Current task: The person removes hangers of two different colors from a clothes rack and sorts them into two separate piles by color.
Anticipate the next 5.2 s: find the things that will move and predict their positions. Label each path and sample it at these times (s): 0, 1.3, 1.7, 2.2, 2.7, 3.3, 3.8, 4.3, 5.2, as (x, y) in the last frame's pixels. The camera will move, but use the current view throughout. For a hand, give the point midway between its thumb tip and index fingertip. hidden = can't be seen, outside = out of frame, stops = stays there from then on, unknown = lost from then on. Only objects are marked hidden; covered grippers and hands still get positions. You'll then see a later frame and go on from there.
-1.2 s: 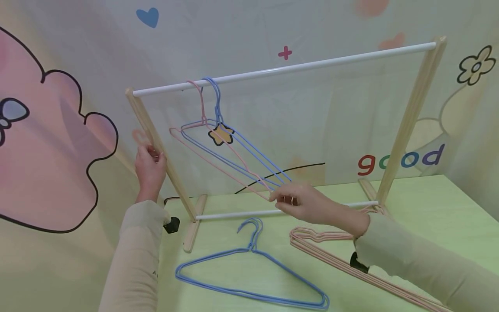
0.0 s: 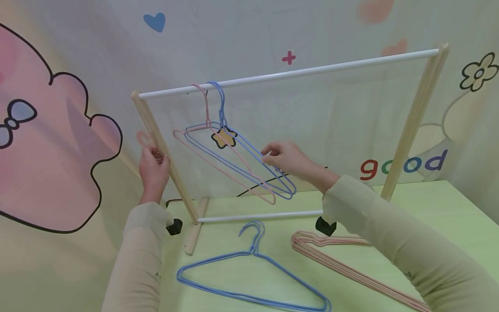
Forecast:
blue wire hanger: (240, 156) (289, 126) (307, 134) (328, 157) (327, 188) (299, 224) (277, 242) (262, 259) (254, 272)
right hand: (263, 158) (326, 133) (348, 141) (368, 164) (364, 191) (337, 219) (315, 235) (298, 251) (289, 262)

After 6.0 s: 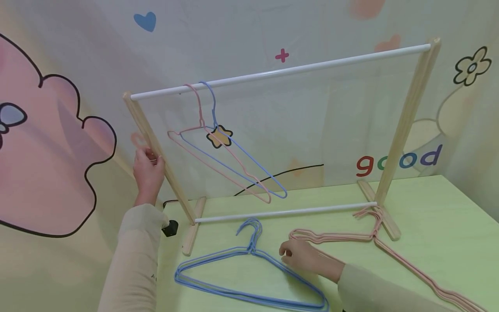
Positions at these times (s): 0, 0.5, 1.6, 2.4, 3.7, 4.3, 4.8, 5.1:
blue wire hanger: (231, 156) (231, 156) (231, 156) (230, 158) (263, 138) (289, 150) (303, 168) (304, 184)
right hand: (283, 249) (282, 211) (267, 168) (251, 163) (302, 148) (327, 157) (343, 174) (341, 190)

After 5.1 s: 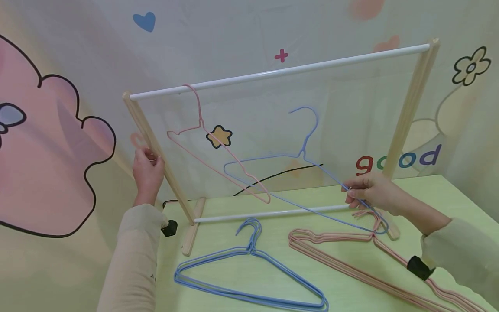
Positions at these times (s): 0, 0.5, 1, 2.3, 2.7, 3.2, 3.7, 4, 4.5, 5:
blue wire hanger: (303, 184) (292, 213) (271, 239) (251, 266) (251, 273) stops
right hand: (340, 190) (327, 216) (306, 238) (283, 258) (286, 259) (276, 223) (271, 186) (266, 174) (250, 161) (238, 157)

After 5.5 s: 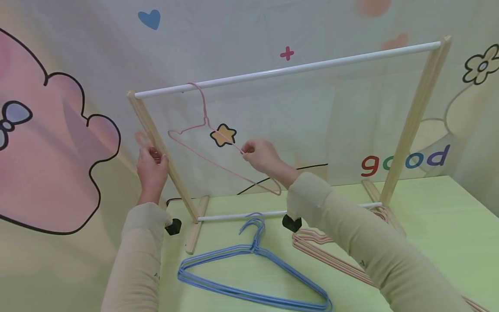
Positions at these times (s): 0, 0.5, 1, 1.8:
pink wire hanger: (221, 153) (230, 131) (258, 121) (301, 136)
right hand: (245, 156) (260, 143) (291, 134) (336, 147)

